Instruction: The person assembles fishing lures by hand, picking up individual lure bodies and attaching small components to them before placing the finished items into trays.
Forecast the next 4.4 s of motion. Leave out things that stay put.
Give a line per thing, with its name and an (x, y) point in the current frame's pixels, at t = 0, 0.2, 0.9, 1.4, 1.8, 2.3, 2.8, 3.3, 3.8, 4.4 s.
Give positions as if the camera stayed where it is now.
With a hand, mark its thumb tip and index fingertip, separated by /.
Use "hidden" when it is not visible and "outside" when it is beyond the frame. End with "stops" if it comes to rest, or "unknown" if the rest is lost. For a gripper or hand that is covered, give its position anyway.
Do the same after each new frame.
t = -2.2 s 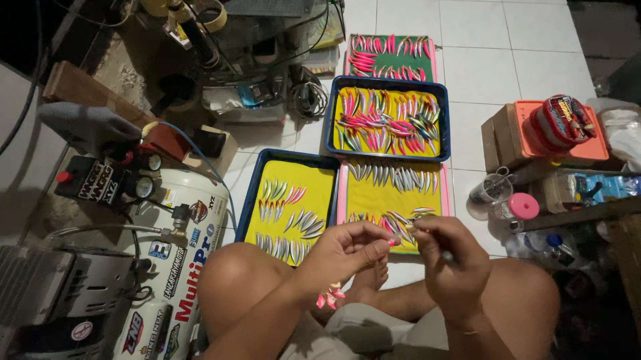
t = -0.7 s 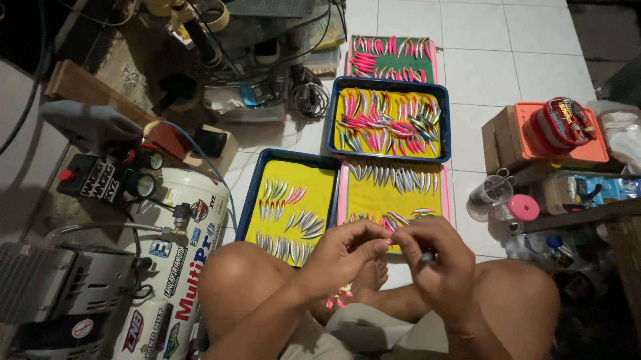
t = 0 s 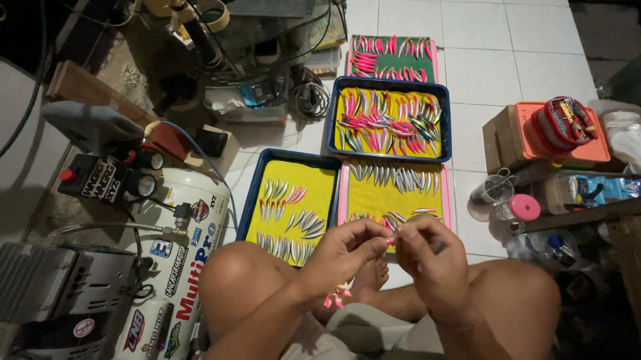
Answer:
pink and silver fishing lure: (388, 241) (387, 239) (386, 235) (387, 238) (388, 238) (380, 236) (378, 227) (375, 218) (377, 222) (378, 234)
small craft knife: (437, 246) (448, 232) (432, 248) (451, 234) (444, 230) hidden hidden hidden (407, 258) (415, 269)
strip of masking tape: (397, 229) (409, 219) (393, 229) (413, 217) (404, 221) (383, 220) (342, 275) hidden hidden hidden
left hand: (387, 243)/(391, 238) (385, 240)/(391, 235) (384, 236)/(379, 230) (385, 239)/(379, 236) (387, 240)/(379, 233) (374, 234)/(371, 228) (377, 220)/(378, 216) (363, 211)/(368, 206) (361, 214)/(365, 206) (370, 232)/(364, 221)
right hand: (406, 229)/(404, 239) (419, 219)/(419, 233) (405, 226)/(406, 240) (424, 217)/(414, 227) (414, 216)/(410, 232) (391, 227)/(384, 221) (370, 301)/(356, 278) (380, 237)/(386, 214) (387, 233)/(382, 217) (392, 247)/(383, 230)

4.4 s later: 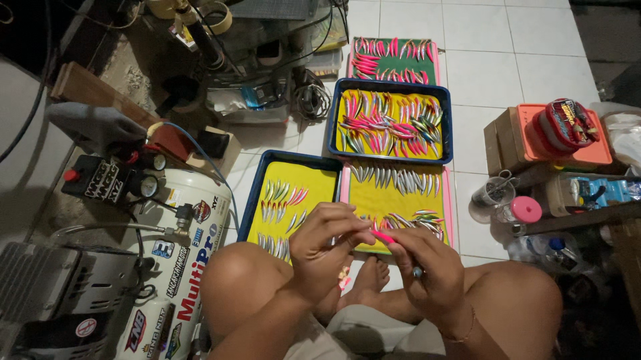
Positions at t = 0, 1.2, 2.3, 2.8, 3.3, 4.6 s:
pink and silver fishing lure: (380, 236) (384, 245) (409, 235) (456, 284) (439, 313) (377, 219)
small craft knife: (417, 271) (417, 288) (448, 261) (411, 262) (406, 268) (381, 255)
left hand: (372, 234)/(366, 222) (368, 243)/(372, 230) (355, 232)/(355, 228) (376, 266)/(387, 255) (384, 276)/(391, 257) (375, 220)/(381, 218)
right hand: (394, 248)/(385, 232) (401, 256)/(397, 239) (422, 239)/(408, 232) (411, 262)/(410, 252) (399, 266)/(398, 262) (383, 242)/(377, 246)

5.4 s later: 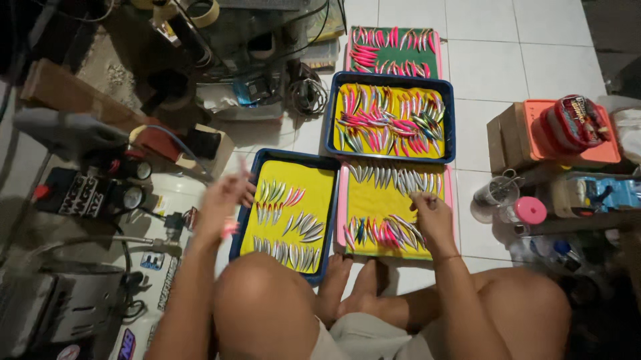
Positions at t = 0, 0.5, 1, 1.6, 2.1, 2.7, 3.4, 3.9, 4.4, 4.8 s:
pink and silver fishing lure: (243, 172) (301, 198) stops
pink and silver fishing lure: hidden hidden hidden hidden hidden (440, 205) (411, 195) (374, 227) (398, 250) (400, 251)
small craft knife: (433, 203) (427, 210) (444, 189) hidden hidden hidden (450, 221) hidden hidden hidden
left hand: (245, 183)/(248, 186) (300, 205)/(301, 212) (305, 201)/(298, 209) (247, 199)/(249, 185) (254, 193)/(253, 178) (227, 245)/(210, 232) (391, 218)/(381, 183) (375, 246)/(385, 227) (394, 265)/(403, 244) (396, 265)/(404, 244)
right hand: (417, 193)/(415, 196) (426, 197)/(428, 200) (433, 189)/(441, 188) (447, 189)/(450, 193) (426, 200)/(428, 203) (433, 212)/(430, 220) (402, 226)/(409, 211) (426, 252)/(414, 231) (413, 259)/(408, 241) (415, 257)/(417, 233)

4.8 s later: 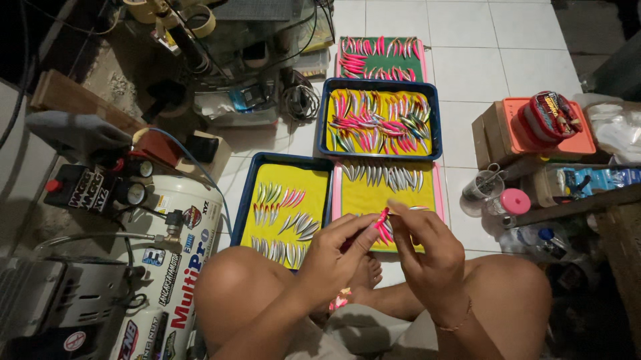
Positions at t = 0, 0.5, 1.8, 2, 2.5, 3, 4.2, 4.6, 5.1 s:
pink and silver fishing lure: (380, 221) (371, 224) (352, 213) (350, 214) (347, 214) (349, 216) (349, 218) (346, 223) (361, 231)
small craft knife: hidden hidden (401, 242) (396, 248) (409, 241) (410, 250) (396, 255) (412, 239) (414, 239)
strip of masking tape: hidden hidden hidden hidden (368, 231) (367, 235) (366, 231) (378, 221) (376, 226)
left hand: (376, 233)/(383, 215) (367, 232)/(374, 222) (354, 214)/(336, 190) (356, 215)/(360, 205) (353, 219)/(363, 204) (359, 222)/(361, 203) (360, 223)/(355, 217) (361, 225)/(360, 215) (367, 237)/(373, 228)
right hand: (393, 225)/(393, 202) (393, 221)/(386, 215) (384, 232)/(387, 227) (376, 236)/(379, 234) (383, 231)/(375, 241) (371, 244)/(372, 244) (369, 241)/(370, 236) (383, 223)/(378, 227) (385, 228)/(383, 226)

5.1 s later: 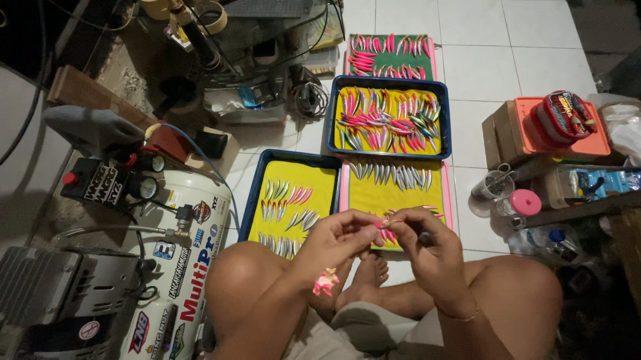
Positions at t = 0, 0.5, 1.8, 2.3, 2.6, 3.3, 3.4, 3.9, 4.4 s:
pink and silver fishing lure: (371, 228) (385, 241) (361, 240) (364, 243) (363, 240) (365, 241) (365, 241) (375, 233) (367, 240)
small craft knife: (425, 237) (448, 232) (404, 264) (453, 247) (407, 255) (448, 265) (421, 277) (469, 258) (456, 244)
strip of masking tape: (386, 223) (405, 226) (377, 227) (415, 218) (380, 231) (407, 229) (409, 229) (419, 227) (409, 224)
left hand: (377, 234)/(382, 225) (388, 248)/(394, 235) (377, 247)/(371, 222) (380, 250)/(372, 223) (379, 246)/(371, 224) (383, 248)/(385, 233) (382, 244)/(384, 233) (379, 238)/(385, 234) (383, 243)/(384, 234)
right hand: (396, 225)/(393, 223) (415, 223)/(409, 223) (400, 236)/(386, 234) (425, 221)/(419, 220) (408, 235)/(387, 234) (415, 236)/(414, 230) (403, 245)/(399, 236) (429, 231)/(425, 229) (420, 225)/(418, 225)

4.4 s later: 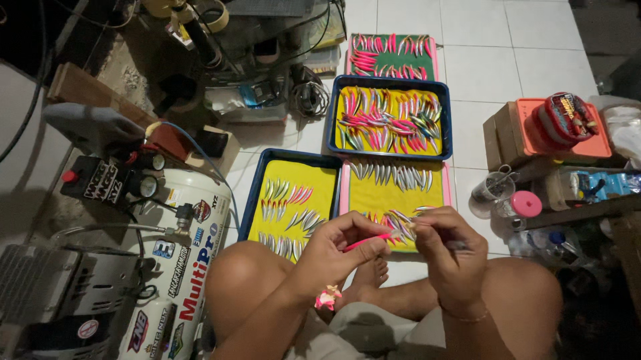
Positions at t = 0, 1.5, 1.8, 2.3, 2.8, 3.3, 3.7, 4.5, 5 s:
pink and silver fishing lure: (368, 240) (377, 249) (375, 251) (376, 252) (373, 237) (370, 222) (375, 225) (382, 238) (387, 240)
small craft knife: (457, 245) (431, 245) (453, 230) (456, 225) (433, 239) (409, 253) (404, 257) (412, 277) (414, 278)
strip of masking tape: (410, 225) (390, 227) (406, 218) (419, 209) (330, 277) hidden hidden hidden hidden
left hand: (383, 243)/(384, 234) (381, 234)/(380, 233) (380, 236)/(377, 234) (381, 237)/(379, 236) (364, 208)/(374, 209) (363, 210)/(370, 209) (358, 213)/(366, 210) (377, 238)/(373, 226) (336, 210)/(345, 226)
right hand: (421, 226)/(418, 225) (402, 224)/(402, 227) (413, 216)/(412, 228) (425, 212)/(414, 218) (347, 289)/(333, 277) (374, 238)/(386, 229) (379, 240)/(375, 223) (393, 250)/(388, 233) (396, 250)/(391, 234)

